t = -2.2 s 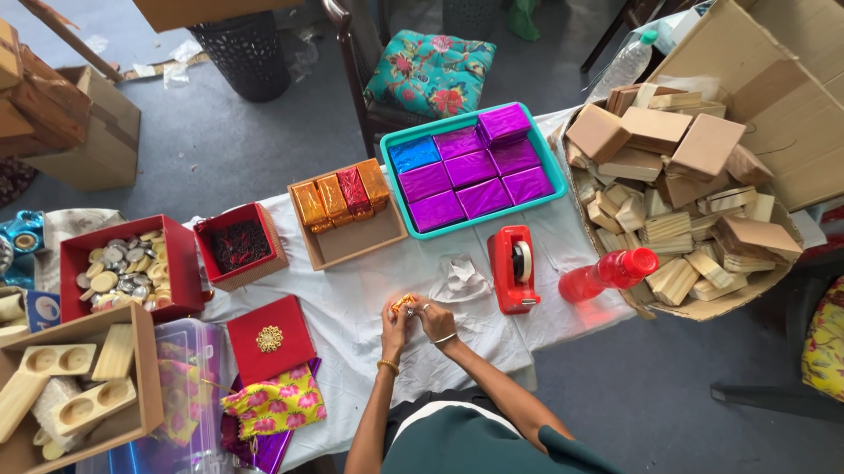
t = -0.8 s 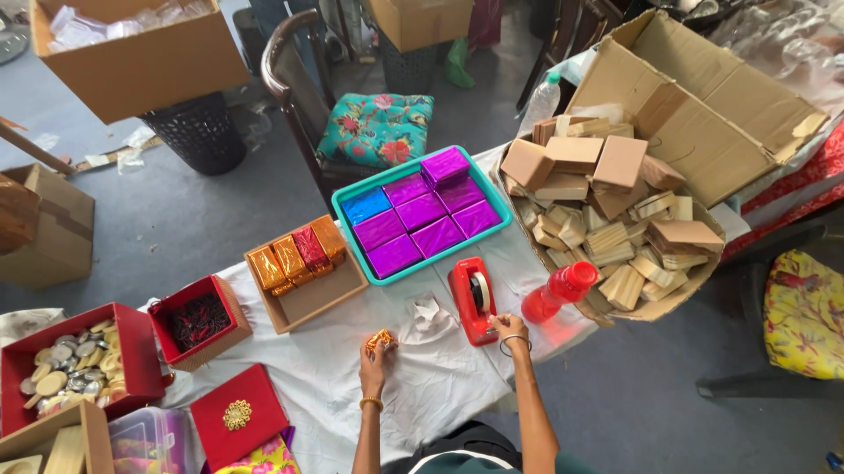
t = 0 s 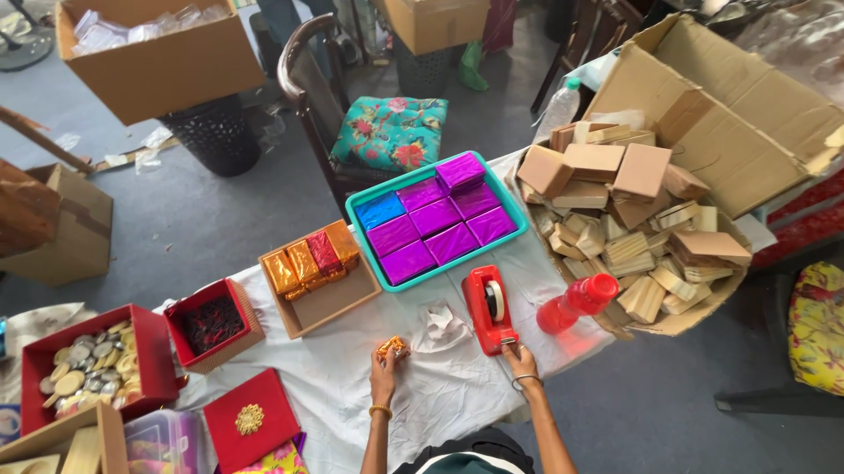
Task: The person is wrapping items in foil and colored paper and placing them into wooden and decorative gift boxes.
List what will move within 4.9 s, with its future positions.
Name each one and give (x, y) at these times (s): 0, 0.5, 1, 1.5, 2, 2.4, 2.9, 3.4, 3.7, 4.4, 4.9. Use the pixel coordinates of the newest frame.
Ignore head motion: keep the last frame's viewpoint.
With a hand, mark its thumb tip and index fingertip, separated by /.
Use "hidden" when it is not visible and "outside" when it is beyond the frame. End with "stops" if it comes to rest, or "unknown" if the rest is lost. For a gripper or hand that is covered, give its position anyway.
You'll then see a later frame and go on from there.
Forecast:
gold foil-wrapped block: (392, 349) (391, 350) (394, 351) (393, 352) (395, 355) (397, 360) (402, 361) (405, 361) (404, 359) (408, 363) (401, 375)
left hand: (391, 347)/(385, 343) (391, 350)/(383, 344) (395, 351)/(388, 344) (399, 355)/(388, 344) (402, 357)/(390, 343) (407, 364)/(391, 342) (405, 371)/(392, 346) (403, 371)/(392, 350) (401, 370)/(391, 348) (406, 376)/(396, 353) (405, 372)/(395, 371)
right hand: (503, 345)/(502, 342) (507, 349)/(511, 345) (438, 352)/(439, 352) (400, 353)/(412, 335) (401, 351)/(415, 341) (403, 355)/(416, 347) (406, 356)/(421, 350) (405, 360)/(421, 362) (409, 362)/(423, 363) (430, 339)/(427, 359) (408, 373)/(415, 368)

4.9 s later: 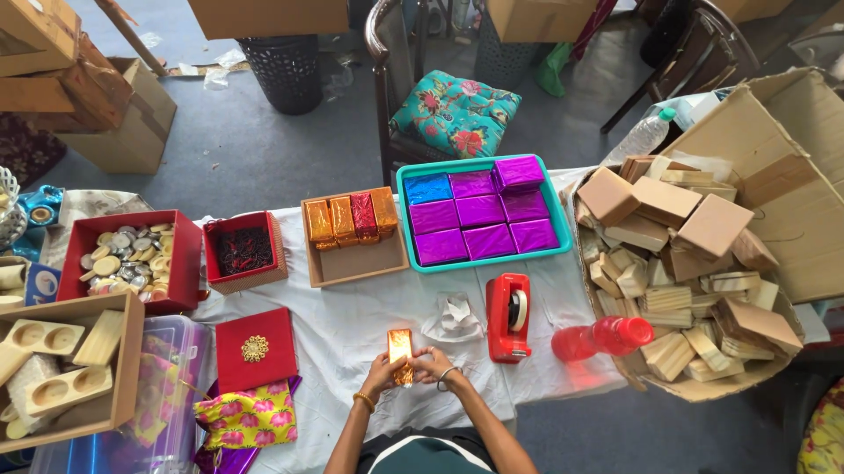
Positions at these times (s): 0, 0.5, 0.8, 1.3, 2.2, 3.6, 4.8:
gold foil-wrapped block: (401, 357) (359, 304) (330, 251) (312, 219) (311, 218) (375, 274) (375, 274)
left hand: (406, 355)/(395, 351) (365, 308)/(354, 300) (336, 253)/(329, 247) (330, 235)/(298, 218) (335, 234)/(285, 228) (392, 342)/(375, 314) (397, 366)/(382, 341)
right hand: (409, 358)/(416, 354) (418, 352)/(413, 363) (416, 352)/(411, 363) (415, 352)/(408, 363) (414, 351)/(409, 362) (416, 359)/(410, 371) (419, 368)/(416, 380)

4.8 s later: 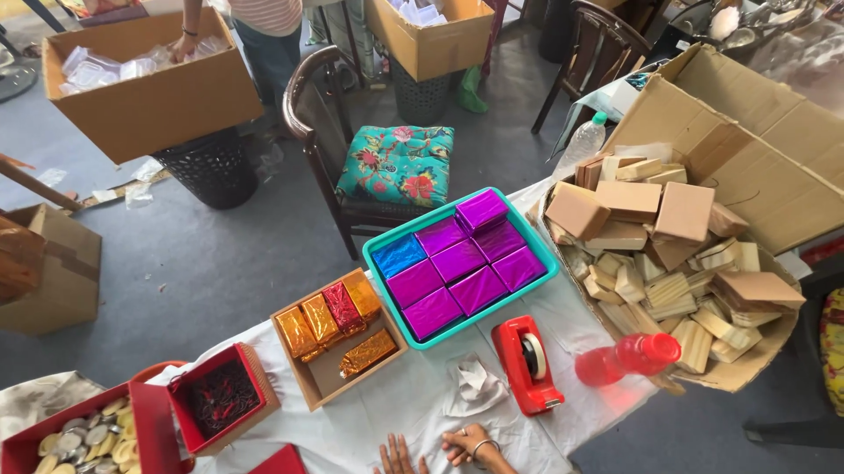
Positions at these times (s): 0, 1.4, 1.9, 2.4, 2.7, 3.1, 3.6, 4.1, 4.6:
small hinged wooden box: (684, 212) (684, 212) (684, 212) (684, 212) (684, 212) (684, 212) (681, 195) (689, 186) (467, 385)
left hand: (422, 445)/(397, 425) (425, 459)/(402, 439) (429, 463)/(408, 442) (428, 459)/(409, 437) (431, 456)/(411, 434) (428, 453)/(408, 432) (431, 447)/(409, 429) (431, 447)/(410, 429) (461, 415)/(463, 382)
right hand: (444, 433)/(446, 447) (442, 432)/(442, 445) (450, 435)/(450, 417) (596, 274)/(597, 264) (611, 284)/(620, 265) (640, 240)/(648, 229) (639, 221)/(676, 205) (668, 211)/(707, 204) (489, 426)/(496, 394)

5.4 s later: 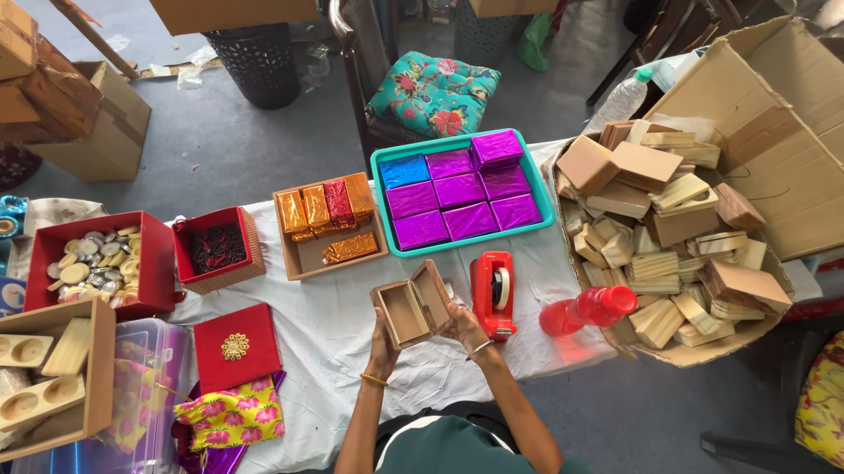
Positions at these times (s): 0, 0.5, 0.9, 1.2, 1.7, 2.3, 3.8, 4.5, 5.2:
small hinged wooden box: (411, 308) (383, 306) (385, 303) stops
white wiping cloth: (451, 292) (451, 292) (442, 294) (451, 294) (428, 300) (409, 316) (404, 302) (407, 292) (400, 296)
left hand: (375, 310)/(400, 303) (382, 320)/(388, 323) (396, 323)/(404, 330) (367, 330)/(353, 314) (400, 312)/(388, 296) (396, 335)/(402, 313) (380, 301)/(376, 291) (424, 314)/(417, 304) (396, 309)/(403, 301)
right hand: (453, 305)/(438, 309) (401, 288)/(404, 274) (425, 288)/(429, 270) (423, 312)/(453, 272) (433, 284)/(433, 283) (415, 337)/(416, 312) (427, 287)/(429, 278) (407, 288)/(409, 267) (401, 321)/(396, 288)

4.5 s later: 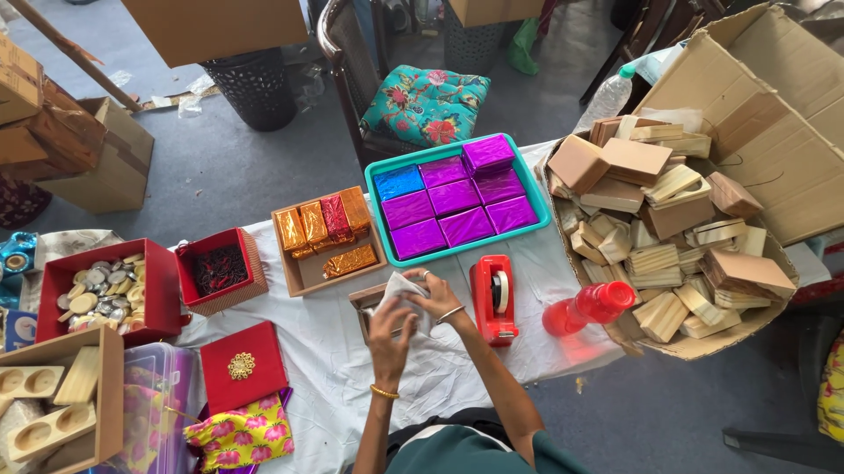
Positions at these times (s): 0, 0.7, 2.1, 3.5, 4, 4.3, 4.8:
small hinged wooden box: (373, 311) (373, 311) (390, 301) (393, 297) stops
white wiping cloth: (405, 300) (398, 305) (398, 318) (393, 320) (400, 321) (395, 315) (392, 311)
left hand: (422, 320)/(414, 311) (394, 318)/(401, 309) (383, 341)/(368, 320) (390, 335)/(372, 318) unknown
right hand: (403, 295)/(405, 275) (399, 330)/(393, 297) (391, 340)/(384, 332) (395, 321)/(394, 323) (396, 321)/(396, 318) (384, 329)/(386, 330) (384, 316)/(383, 316)

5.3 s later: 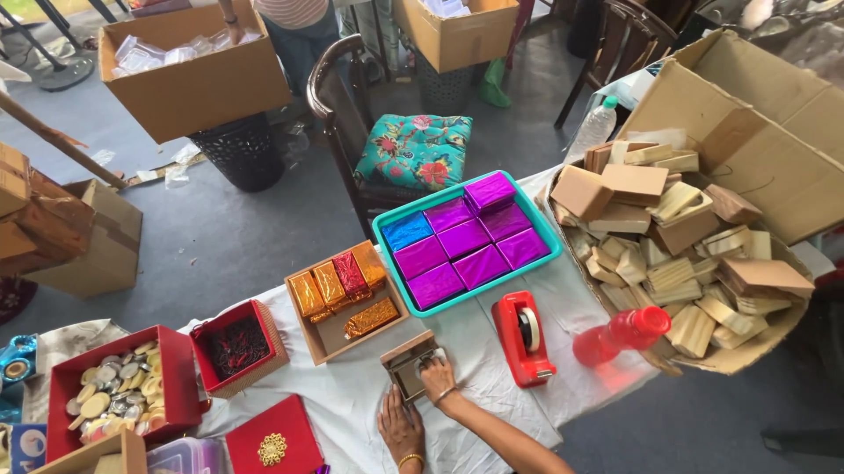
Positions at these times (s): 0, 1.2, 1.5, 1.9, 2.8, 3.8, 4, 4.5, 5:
white wiping cloth: (427, 361) (418, 377) (430, 364) (418, 378) (413, 375) (415, 377) (416, 377) (417, 369) (432, 360)
right hand: (425, 378)/(421, 369) (394, 403)/(407, 393) (419, 392)/(426, 381) (409, 410)/(408, 387) (401, 413)/(404, 384) (396, 413)/(408, 394) (396, 412)/(404, 395) (393, 396)/(402, 381) (402, 389)/(414, 375)

